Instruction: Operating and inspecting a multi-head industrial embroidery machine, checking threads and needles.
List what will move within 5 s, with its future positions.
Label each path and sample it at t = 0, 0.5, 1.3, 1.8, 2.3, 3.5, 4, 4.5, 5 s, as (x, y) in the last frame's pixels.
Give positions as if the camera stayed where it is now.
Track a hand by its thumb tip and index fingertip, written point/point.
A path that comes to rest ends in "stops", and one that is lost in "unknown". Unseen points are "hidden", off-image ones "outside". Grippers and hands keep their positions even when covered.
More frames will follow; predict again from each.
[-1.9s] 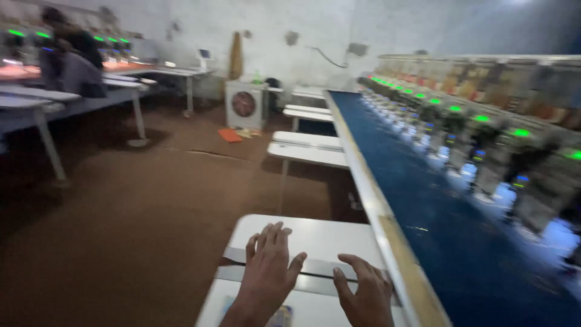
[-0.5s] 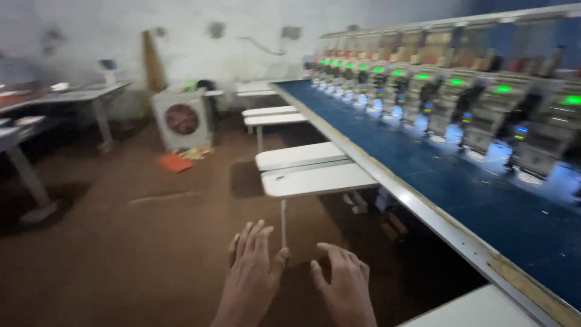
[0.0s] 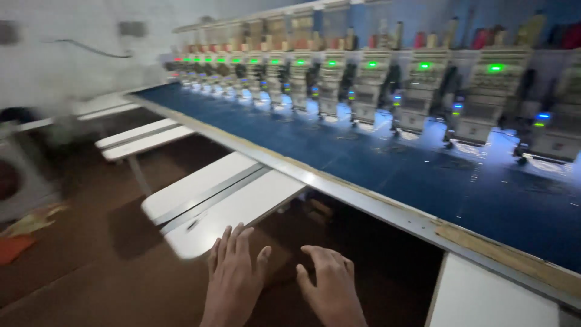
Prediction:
left hand: (266, 248)/(253, 231) (322, 167)/(322, 154) (361, 145)/(360, 137) (381, 150)/(376, 144) (372, 133)/(368, 126) (358, 128)/(354, 124) (358, 127)/(355, 125) stops
right hand: (299, 268)/(301, 249) (340, 175)/(345, 170) (371, 140)/(374, 140) (385, 160)/(392, 157) (373, 140)/(378, 133) (366, 120)/(371, 120) stops

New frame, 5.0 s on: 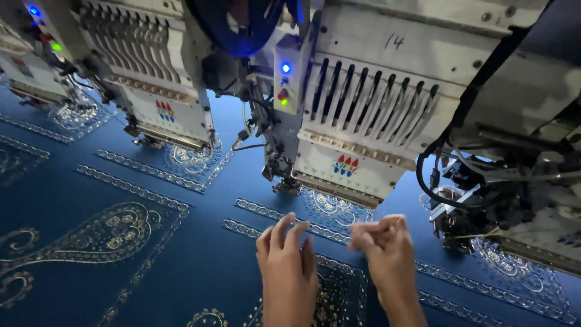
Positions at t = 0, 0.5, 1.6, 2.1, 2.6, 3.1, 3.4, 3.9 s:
left hand: (312, 242)/(308, 228) (309, 236)/(325, 241) (285, 222)/(296, 235) (185, 227)/(200, 224) (210, 230)/(215, 235) (217, 222)/(217, 220) (218, 222)/(215, 226) (228, 221)/(213, 223)
right hand: (356, 230)/(375, 232) (314, 319)/(318, 311) (341, 209)/(339, 199) (287, 237)/(283, 221) (289, 236)/(283, 224) (289, 240)/(283, 228) stops

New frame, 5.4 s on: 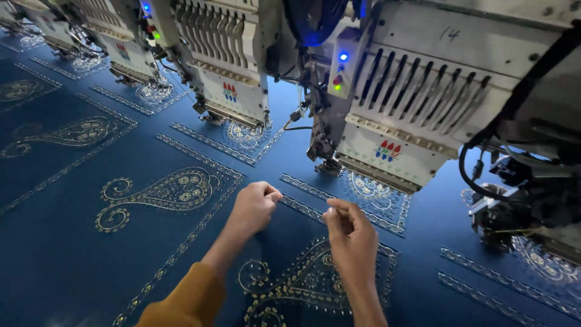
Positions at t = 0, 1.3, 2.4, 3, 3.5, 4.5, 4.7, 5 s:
left hand: (278, 195)/(278, 204) (274, 201)/(271, 204) (268, 193)/(269, 195) (268, 204)/(268, 203) (261, 207)/(270, 212) (268, 184)/(271, 186) (270, 182)/(276, 187) (264, 189)/(272, 193)
right hand: (330, 212)/(326, 202) (341, 220)/(338, 206) (338, 220)/(332, 208) (337, 221)/(332, 209) (335, 221)/(328, 210) (315, 235)/(312, 222) stops

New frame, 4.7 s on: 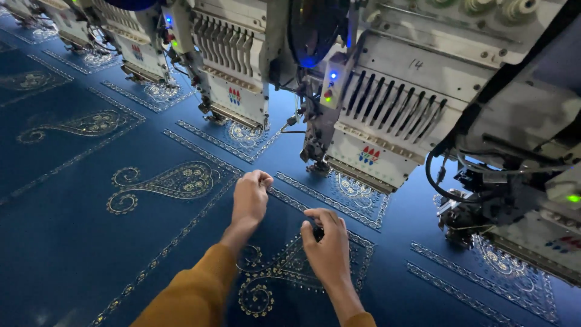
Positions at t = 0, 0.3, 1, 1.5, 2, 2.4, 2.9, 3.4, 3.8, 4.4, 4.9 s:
left hand: (268, 178)/(273, 184) (262, 185)/(269, 189) (310, 273)/(311, 266) (321, 264)/(328, 264) (338, 255)/(338, 260) (328, 294)/(346, 285) (327, 282)/(329, 282) (330, 276)/(330, 281) (330, 274)/(336, 265) (339, 267)/(332, 275) (338, 267)/(337, 263)
right hand: (307, 224)/(304, 214) (306, 224)/(304, 214) (355, 299)/(355, 277) (353, 306)/(357, 280) (361, 310)/(364, 283) (359, 311)/(362, 285) (356, 311)/(360, 284) (351, 310)/(357, 283) stops

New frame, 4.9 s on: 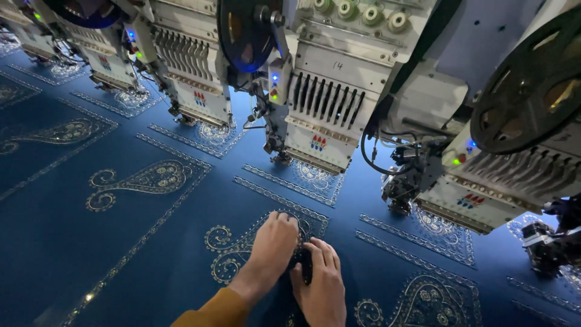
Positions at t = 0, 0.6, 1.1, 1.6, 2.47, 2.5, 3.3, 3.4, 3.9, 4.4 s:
left hand: (291, 233)/(290, 230) (295, 229)/(294, 227) (290, 223)/(291, 222) (288, 233)/(290, 235) (301, 234)/(292, 234) (301, 233)/(292, 235) (291, 227)/(289, 234) (280, 234)/(279, 240) (259, 277)/(259, 251) (268, 255)/(266, 256)

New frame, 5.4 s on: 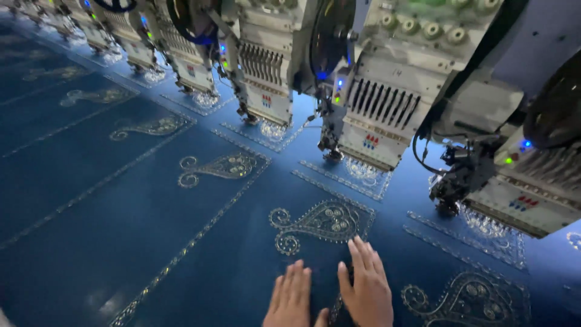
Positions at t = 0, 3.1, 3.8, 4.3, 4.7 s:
left hand: (326, 307)/(304, 266) (242, 305)/(243, 285) (264, 323)/(273, 294) outside outside

